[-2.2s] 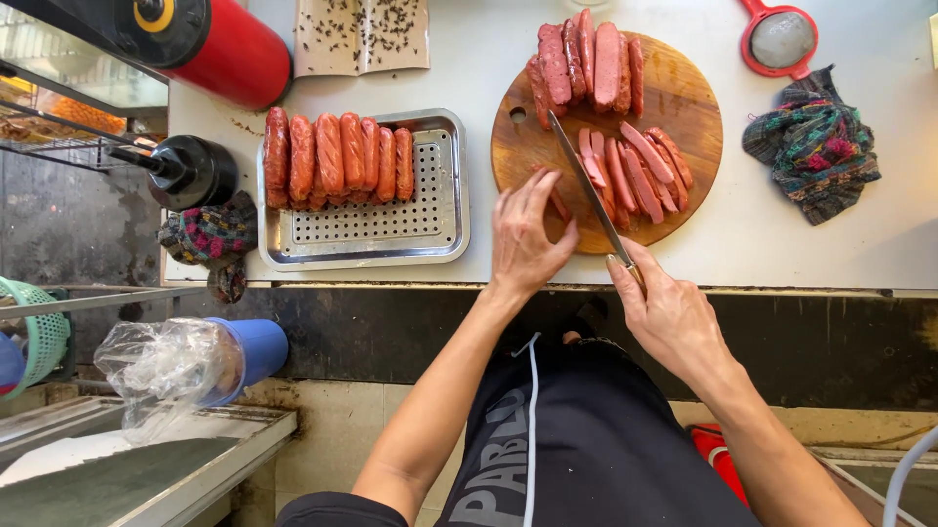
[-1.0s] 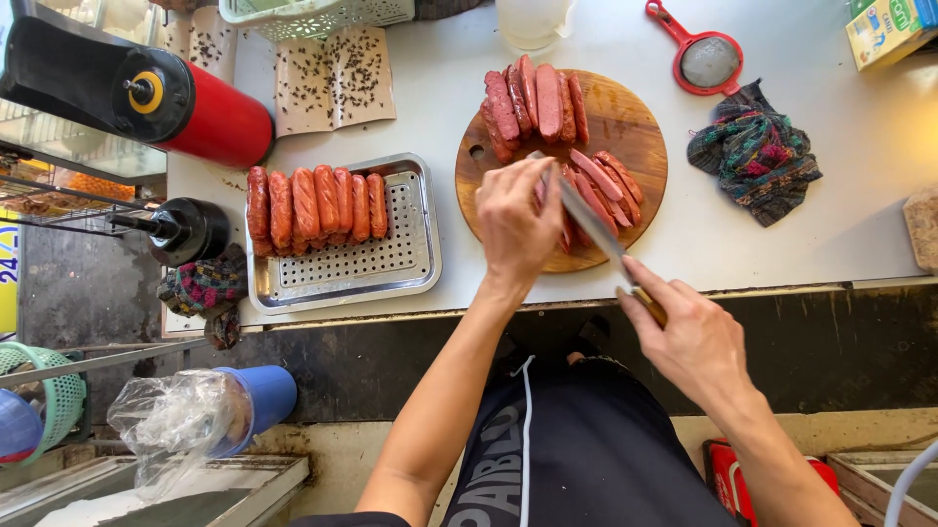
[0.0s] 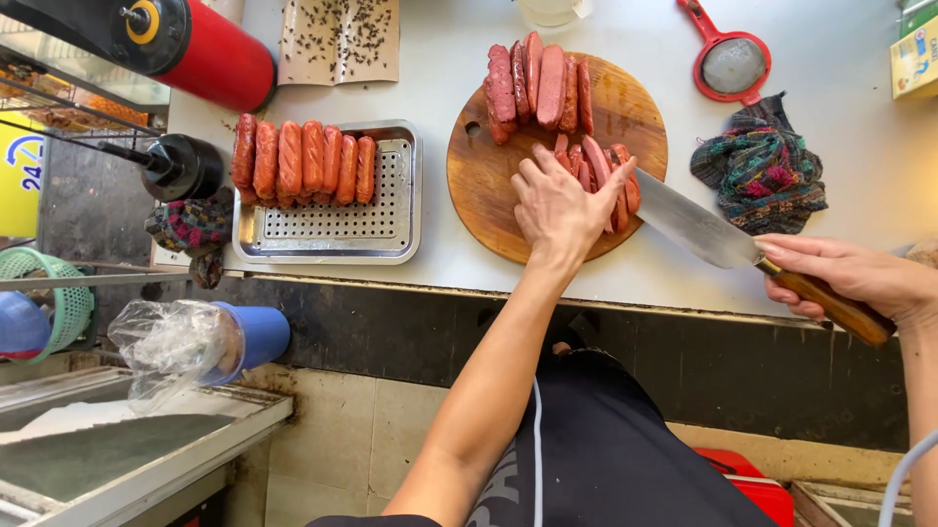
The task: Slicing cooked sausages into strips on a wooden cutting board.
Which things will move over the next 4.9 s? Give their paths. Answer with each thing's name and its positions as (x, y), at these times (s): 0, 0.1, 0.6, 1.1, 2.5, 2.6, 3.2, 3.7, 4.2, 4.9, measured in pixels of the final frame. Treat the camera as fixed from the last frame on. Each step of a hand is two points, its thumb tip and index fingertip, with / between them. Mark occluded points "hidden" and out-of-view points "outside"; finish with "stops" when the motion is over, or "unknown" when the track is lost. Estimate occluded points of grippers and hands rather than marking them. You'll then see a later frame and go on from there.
wooden-handled cleaver: (711, 237) (700, 233) (628, 249) (490, 223) (471, 219) (485, 220) (651, 199) (698, 168) (687, 156) (683, 190)
bunch of sausage strips: (601, 179) (603, 175) (567, 187) (421, 174) (383, 164) (382, 168) (378, 161) stops
pink sausage strip: hidden hidden (608, 189) (608, 189) (608, 189) (608, 189) (602, 186) (475, 173) (388, 168) hidden
left hand: (634, 168)/(534, 146) (637, 171)/(542, 138) (594, 218)/(534, 158) (454, 193)/(388, 148) (389, 184)/(373, 165) (377, 190)/(357, 169) (579, 200)/(571, 178) (474, 184)/(470, 178) (439, 137)/(427, 127) (595, 87)/(590, 73)
right hand: (763, 248)/(736, 257) (748, 242)/(730, 262) (665, 256)/(647, 268) (517, 221)/(513, 235) (494, 241)/(502, 260) (512, 241)/(513, 249) (686, 258)/(664, 240) (729, 223)/(708, 216) (716, 210)/(692, 202) (702, 248)/(682, 236)

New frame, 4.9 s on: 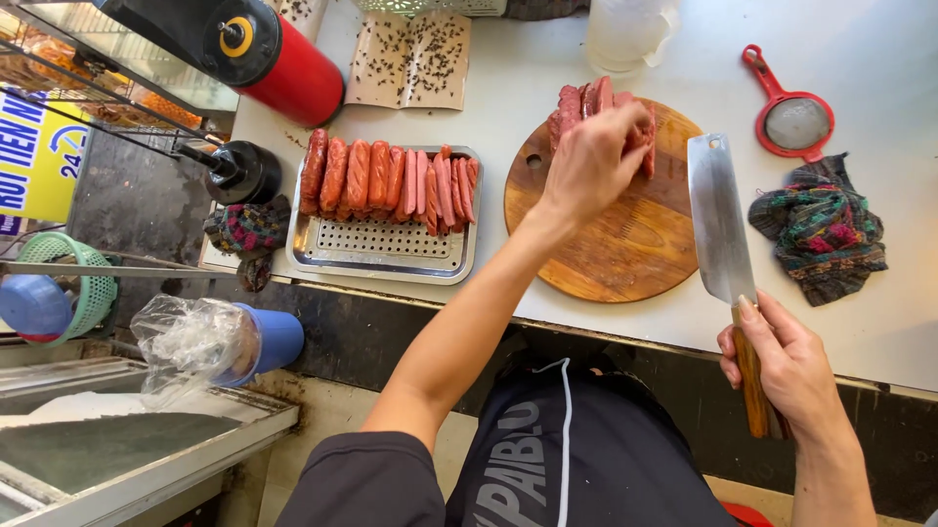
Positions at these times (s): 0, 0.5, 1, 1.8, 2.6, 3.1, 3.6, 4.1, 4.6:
wooden-handled cleaver: (724, 249) (613, 270) (601, 259) (602, 278) (622, 268) (658, 285) (630, 290) (654, 268) (623, 270)
scored sausage half: (642, 139) (581, 237) (582, 240) (577, 241) (585, 236) (579, 217) (660, 217) stops
sausage half: hidden hidden hidden hidden hidden hidden (617, 140) (644, 151) (597, 233)
left hand: (647, 144)/(643, 130) (595, 279)/(592, 256) (585, 272)/(577, 228) (582, 272)/(574, 230) (593, 269)/(586, 230) (600, 260)/(594, 233) (646, 138)/(630, 125) (643, 177)/(648, 159) (590, 274)/(593, 247)
right hand: (742, 307)/(719, 292) (629, 336)/(638, 301) (622, 323)/(630, 303) (623, 342)/(631, 326) (641, 329)/(648, 311) (676, 352)/(683, 330) (654, 347)/(650, 330) (672, 322)/(667, 314) (637, 333)/(639, 320)

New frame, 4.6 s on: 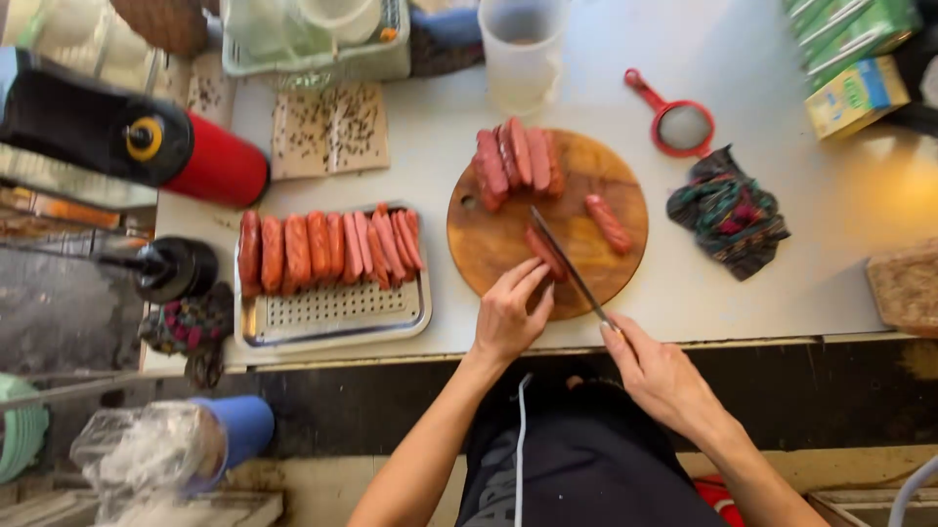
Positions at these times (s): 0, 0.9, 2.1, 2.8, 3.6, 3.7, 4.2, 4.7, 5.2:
wooden-handled cleaver: (579, 278) (569, 289) (587, 277) (593, 269) (556, 277) (556, 274) (547, 274) (556, 290) (543, 275)
sausage half: (545, 252) (534, 253) (584, 230) stops
sausage half: hidden hidden hidden (530, 168) (528, 256) (528, 257) (527, 255) (535, 260) (536, 255)
left hand: (550, 289)/(546, 263) (547, 285)/(527, 241) (545, 239)/(539, 216) (533, 181)/(528, 167) (537, 288)/(514, 255) stops
right hand: (606, 337)/(605, 323) (599, 345)/(600, 324) (615, 332)/(618, 307) (618, 321)/(621, 302) (586, 332)/(588, 309) (586, 329)/(589, 306) (579, 329)/(581, 304) (588, 346)/(593, 325) (569, 325)/(572, 305)

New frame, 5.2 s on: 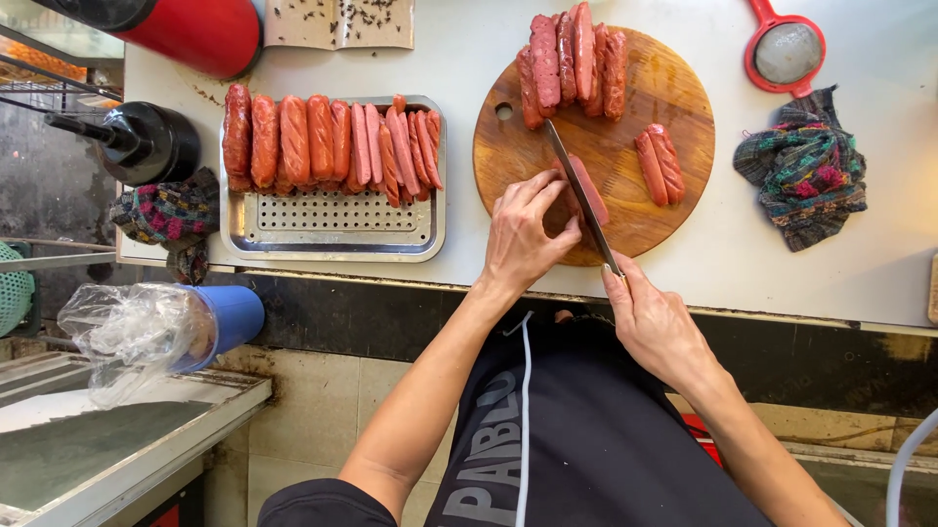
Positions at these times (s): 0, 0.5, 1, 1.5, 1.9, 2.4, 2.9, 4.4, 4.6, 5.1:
wooden-handled cleaver: (591, 217) (636, 225) (650, 232) (651, 226) (616, 224) (613, 217) (614, 230) (630, 232) (626, 219) (636, 216)
sausage half: (583, 192) (615, 182) (642, 171) stops
sausage half: hidden hidden (610, 79) (612, 89) (581, 180) (585, 181) (582, 179) (626, 175) stops
left hand: (576, 224)/(562, 181) (602, 208)/(598, 170) (616, 104)/(624, 81) (617, 92)/(618, 86) (585, 234)/(590, 201) (590, 219)/(583, 176) (587, 217)/(582, 175) (623, 110)/(629, 59) (598, 108)/(617, 34) (594, 136)/(635, 27)
right hand: (611, 278)/(616, 255) (660, 291)/(664, 268) (667, 289)/(670, 269) (671, 286)/(670, 270) (639, 286)/(641, 267) (634, 282)/(638, 261) (636, 296)/(642, 276) (645, 286)/(652, 255) (646, 286)/(650, 259) (654, 280)/(657, 255)

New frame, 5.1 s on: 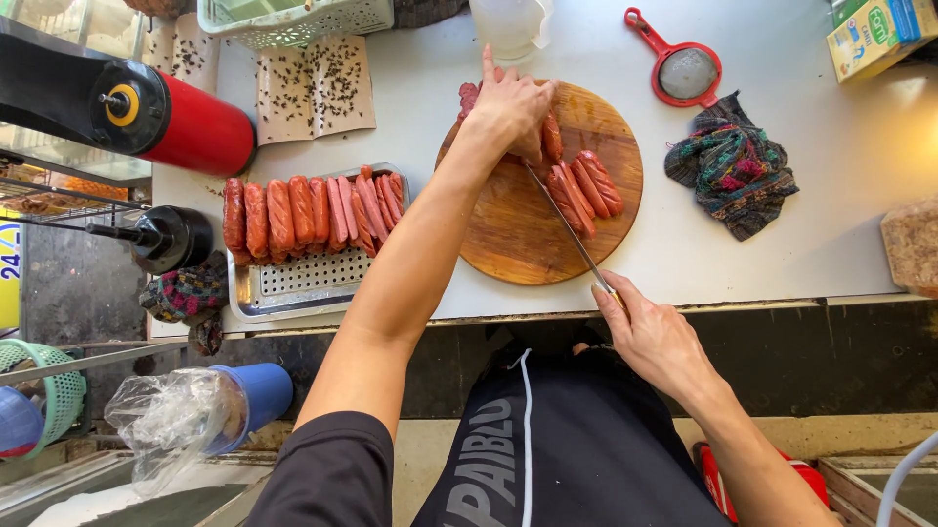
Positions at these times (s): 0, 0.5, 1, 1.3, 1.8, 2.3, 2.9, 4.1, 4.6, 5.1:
wooden-handled cleaver: (577, 239) (572, 240) (552, 240) (543, 241) (553, 253) (536, 238) (565, 227) (555, 252) (555, 250) (562, 235)
sausage half: (528, 124) (530, 144) (530, 224) (525, 223) (525, 222) (521, 222) (538, 209) (554, 210) stops
sausage half: hidden hidden hidden hidden hidden hidden hidden (544, 108) (540, 105) (496, 191)
left hand: (535, 175)/(551, 80) (530, 133)/(537, 102) (529, 250)/(510, 214) (532, 256)/(514, 217) (527, 253)/(514, 215) (523, 253)/(511, 219) (553, 253)/(539, 206) (570, 129)/(557, 116) (557, 103)/(560, 109) (514, 207)/(502, 211)
right hand: (600, 294)/(606, 271) (600, 297)/(604, 274) (578, 293)/(583, 271) (572, 294)/(577, 270) (580, 305)/(589, 281) (564, 288)/(570, 266) (586, 283)/(593, 265) (582, 297)/(585, 275) (582, 296)/(584, 272) (586, 284)/(589, 270)

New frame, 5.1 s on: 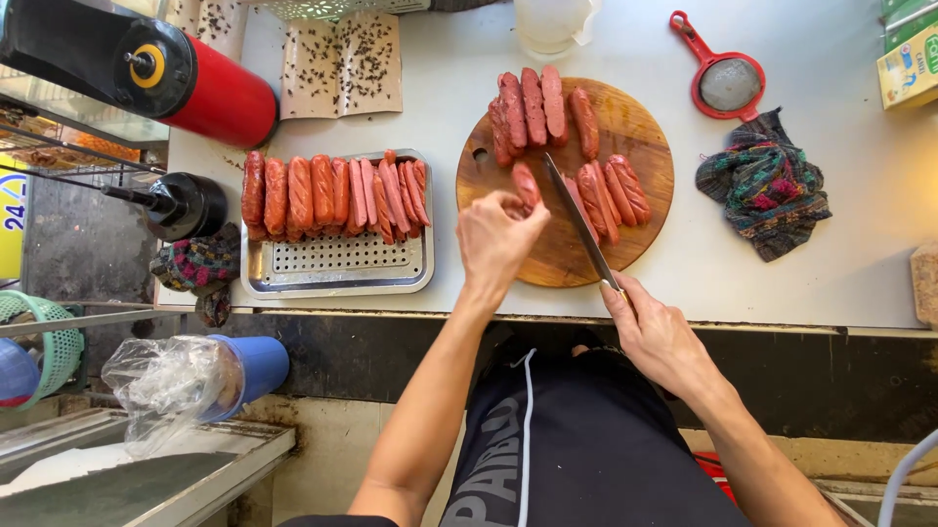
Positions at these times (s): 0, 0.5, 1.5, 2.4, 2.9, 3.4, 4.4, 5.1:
wooden-handled cleaver: (589, 239) (566, 240) (570, 249) (589, 236) (715, 255) (715, 260) (607, 275) (327, 319)
sausage half: (526, 187) (538, 212) (536, 210) (539, 219) (565, 209) hidden hidden hidden
bunch of sausage strips: hidden hidden hidden hidden hidden (606, 185) (520, 213) (289, 257)
left hand: (544, 205)/(529, 208) (551, 245)/(530, 201) (550, 246)/(531, 205) (552, 247)/(532, 208) (586, 220)/(552, 191) (638, 202)/(557, 159) (527, 246)/(491, 196) (308, 281)/(283, 231)
right hand: (610, 290)/(613, 276) (589, 297)/(597, 273) (596, 305)/(605, 284) (607, 291)/(612, 270) (755, 301)/(730, 317) (762, 275)/(751, 300) (652, 286)/(654, 314) (353, 327)/(348, 339)

